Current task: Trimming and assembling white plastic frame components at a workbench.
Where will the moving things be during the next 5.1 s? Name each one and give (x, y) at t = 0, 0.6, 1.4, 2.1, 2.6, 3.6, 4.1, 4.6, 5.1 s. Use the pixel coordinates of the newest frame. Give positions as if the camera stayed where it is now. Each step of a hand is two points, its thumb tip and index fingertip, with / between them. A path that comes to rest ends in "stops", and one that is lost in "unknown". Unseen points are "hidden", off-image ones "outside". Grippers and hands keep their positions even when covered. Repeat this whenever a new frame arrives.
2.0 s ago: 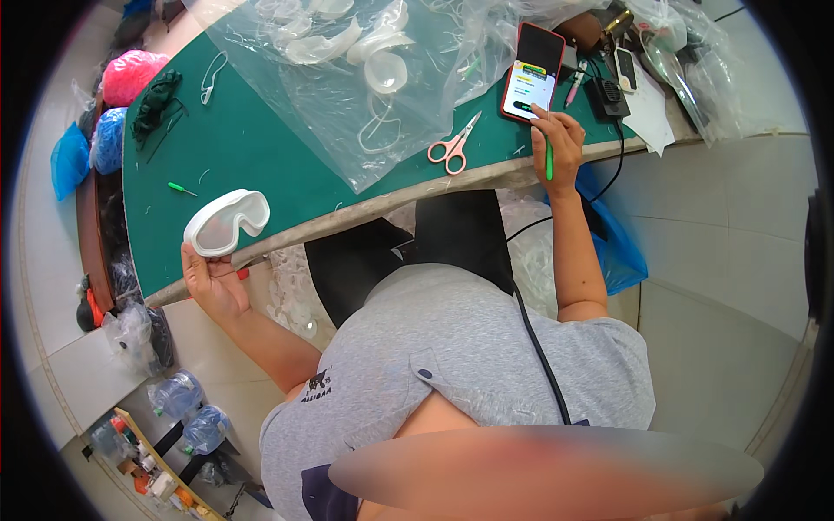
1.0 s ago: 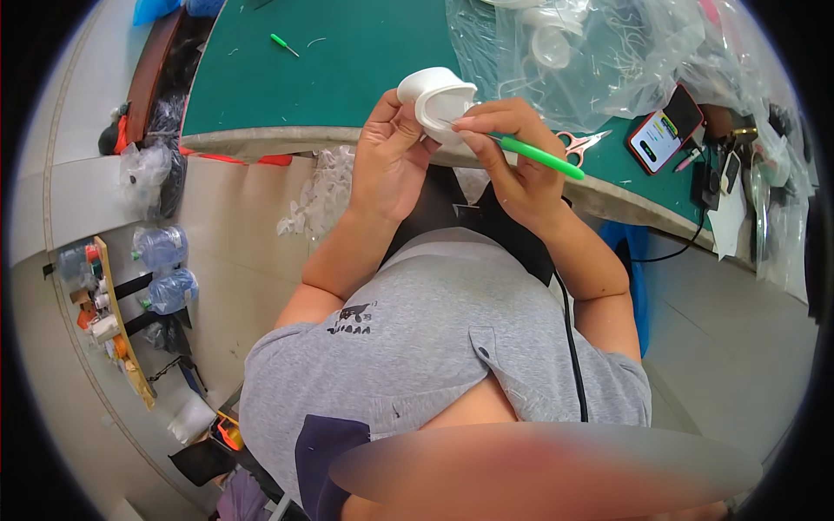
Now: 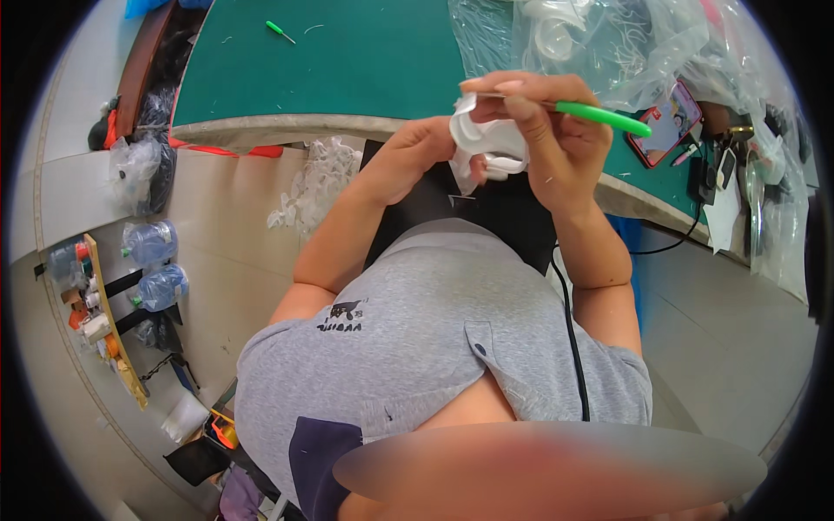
green-handled pick tool: (597, 116) (598, 161) (506, 161) (546, 162) (527, 168) (520, 226) (553, 173) (590, 189) (617, 189)
white goggle frame: (485, 139) (454, 113) (460, 133) (476, 126) (462, 133) (418, 108) (440, 131) (547, 169) (510, 157)
left hand: (431, 119)/(483, 144) (414, 112)/(435, 125) (435, 104)/(463, 102) (433, 108)/(455, 106) (419, 111)/(444, 102) (379, 88)/(400, 84) (389, 115)/(442, 101) (389, 97)/(352, 72) (427, 114)/(466, 140)
right hand: (525, 97)/(518, 81) (550, 122)/(546, 105) (482, 136)/(475, 119) (520, 124)/(519, 121) (488, 144)/(497, 125) (496, 210)/(489, 198) (512, 153)/(520, 144) (550, 157)/(575, 165) (587, 151)/(594, 164)

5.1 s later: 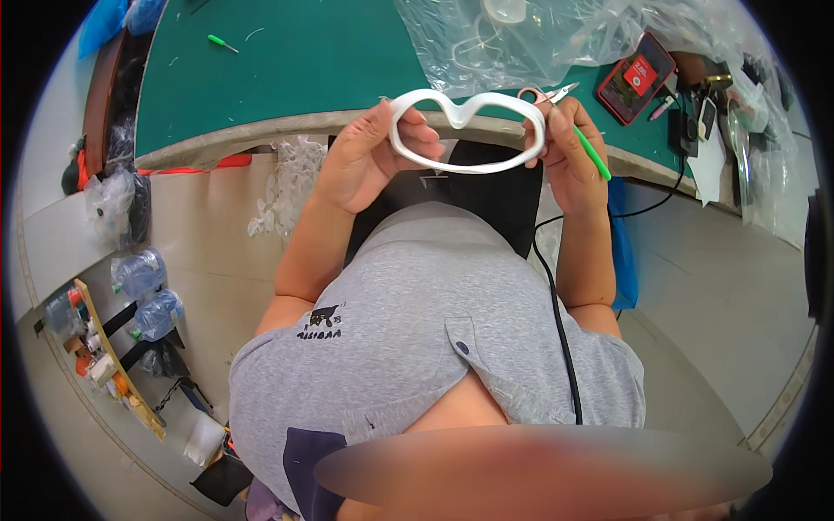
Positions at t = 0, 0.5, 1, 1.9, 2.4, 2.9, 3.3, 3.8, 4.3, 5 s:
green-handled pick tool: (590, 151) (604, 159) (612, 168) (660, 281) (598, 282) (591, 270) (624, 259) (545, 160) (586, 155) (530, 170)
white goggle frame: (467, 132) (474, 120) (480, 120) (625, 238) hidden hidden hidden hidden hidden hidden
white goggle frame: hidden hidden hidden outside outside outside outside (446, 69) (439, 85) (447, 86)
left hand: (371, 101)/(417, 121) (372, 105)/(403, 105) (373, 107)/(403, 102) (392, 99)/(395, 91) (366, 60)/(370, 50) outside outside (418, 105)/(408, 58) (414, 89)/(431, 65) (433, 103)/(439, 80)
right hand: (551, 114)/(561, 127) (567, 121)/(583, 136) (579, 127)/(594, 143) (629, 252)/(649, 267) (593, 282)/(597, 280) (586, 264)/(590, 266) (621, 238)/(624, 246) (507, 134)/(520, 127) (532, 110)/(519, 80) (472, 130)/(475, 117)

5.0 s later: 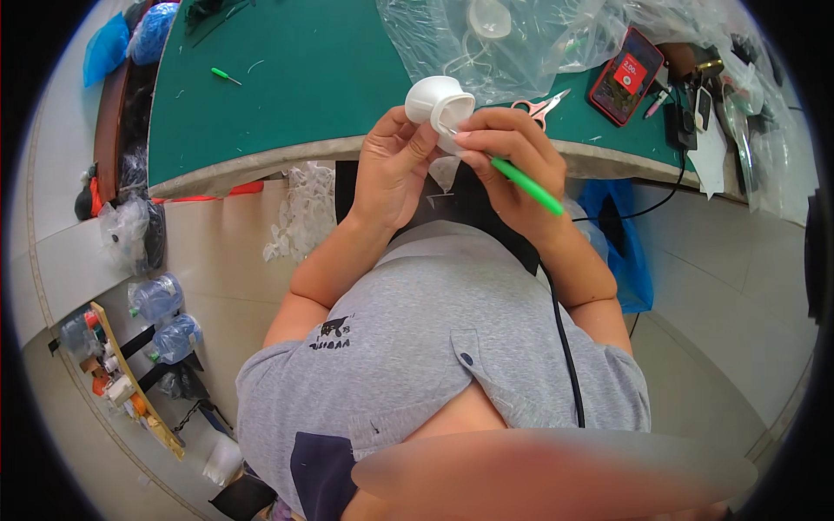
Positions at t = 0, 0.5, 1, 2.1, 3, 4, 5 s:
green-handled pick tool: (524, 184) (675, 148) (604, 147) (501, 193) (502, 223) (650, 215) (600, 270)
white goggle frame: (439, 109) (426, 125) (486, 168) (435, 150) (400, 136) (557, 164) hidden
left hand: (428, 126)/(433, 104) (328, 116)/(357, 121) (471, 158)/(497, 184) (408, 122)/(455, 163) (358, 106)/(401, 108) (386, 100)/(399, 108) outside
right hand: (466, 150)/(467, 137) (640, 97)/(637, 86) (552, 130)/(540, 114) (475, 163)/(473, 145) (473, 204)/(468, 192) (609, 196)/(625, 191) (589, 260)/(593, 267)

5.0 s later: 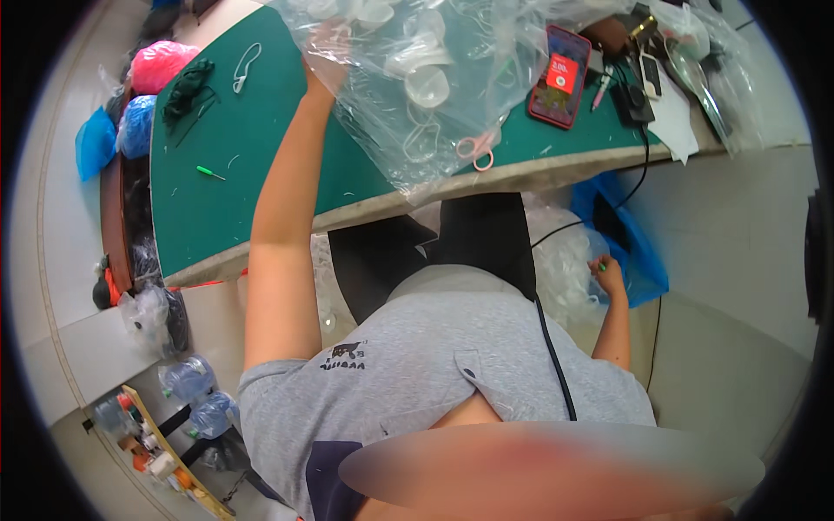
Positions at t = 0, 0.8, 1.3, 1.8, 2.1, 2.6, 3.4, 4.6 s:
green-handled pick tool: (603, 267) (597, 282) (623, 287) (572, 149) (581, 156) (564, 225) (426, 197) (497, 191)
white goggle frame: hidden (301, 15) (301, 15) (294, 19) (247, 36) (257, 145) (393, 225) (412, 198)
white goggle frame: hidden hidden hidden hidden hidden (287, 77) (346, 111) (346, 111)
large clear plastic bag: (410, 85) (385, 74) (381, 70) (379, 68) (374, 62) (402, 89) stops
left hand: (355, 32)/(348, 20) (228, 38)/(228, 36) (270, 15)/(269, 1) (280, 20)/(272, 14) (230, 43)/(222, 42) (257, 133)/(252, 121) (369, 226)/(377, 185) (388, 201)/(394, 182)
right hand: (590, 261)/(596, 267) (588, 276)/(591, 281) (620, 269)/(623, 274) (561, 119)/(567, 112) (565, 121)/(572, 115) (537, 185)/(542, 183) (396, 185)/(382, 167) (440, 191)/(436, 187)

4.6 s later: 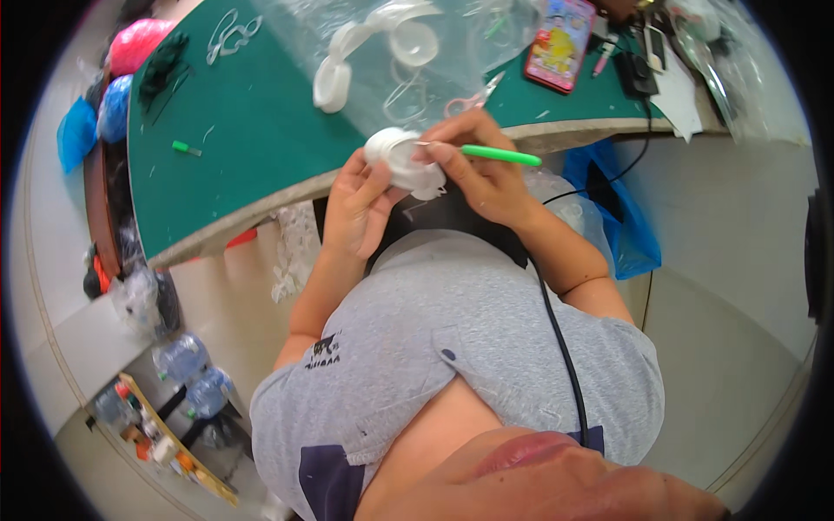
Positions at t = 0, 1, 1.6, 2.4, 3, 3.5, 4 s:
green-handled pick tool: (495, 154) (621, 105) (655, 134) (473, 209) (464, 164) (466, 171) (553, 153)
white goggle frame: (404, 160) (374, 145) (415, 161) (390, 154) (396, 178) (404, 189) (391, 181)
left hand: (381, 162)/(387, 143) (289, 180)/(310, 160) (365, 166)/(404, 175) (352, 153)/(382, 146) (357, 169)/(394, 170) (382, 182)/(413, 186) (404, 192)/(405, 177)
right hand: (437, 152)/(432, 148) (584, 68)/(583, 62) (612, 80)/(615, 73) (423, 197)/(443, 199) (419, 153)/(411, 144) (419, 166)/(409, 160) (510, 115)/(497, 111)

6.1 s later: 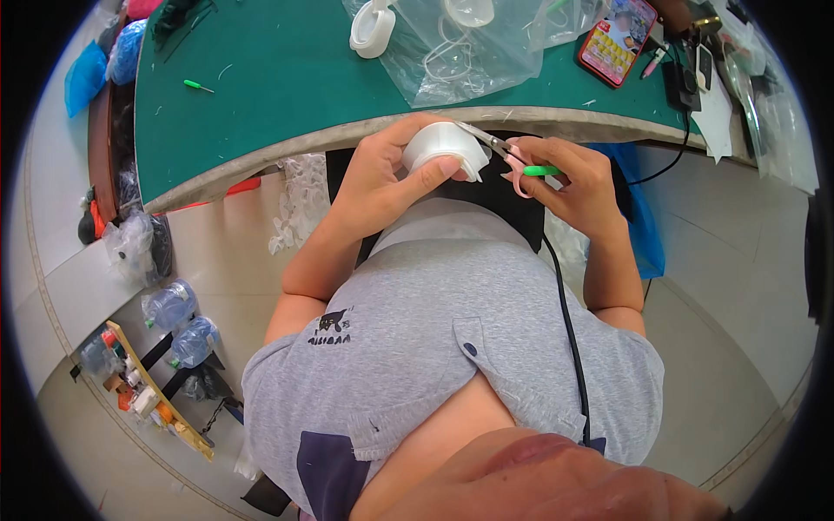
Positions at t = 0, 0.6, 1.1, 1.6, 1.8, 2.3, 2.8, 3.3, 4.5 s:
green-handled pick tool: (538, 171) (583, 122) (600, 140) (497, 134) (479, 136) (505, 144) (576, 159) (487, 146) (507, 101)
white goggle frame: (444, 151) (428, 138) (439, 125) (449, 143) (449, 160) (457, 147) (295, 100) (251, 131) (439, 122)
pink scissors: (506, 152) (563, 109) (587, 123) (520, 89) (520, 89) (520, 89) (520, 89) (520, 89) hidden
left hand: (454, 161)/(460, 134) (423, 135)/(438, 125) (417, 129)/(438, 110) (462, 164)/(458, 147) (471, 167)/(462, 159) (445, 156)/(442, 155) (225, 130)/(234, 127) (194, 153)/(205, 106) (392, 97)/(431, 69)
right hand: (527, 172)/(518, 139) (563, 130)/(572, 117) (582, 136)/(587, 136) (479, 137)/(496, 120) (462, 147)/(473, 137) (474, 146)/(490, 140) (537, 152)/(557, 154) (483, 158)/(477, 137) (481, 120)/(479, 89)

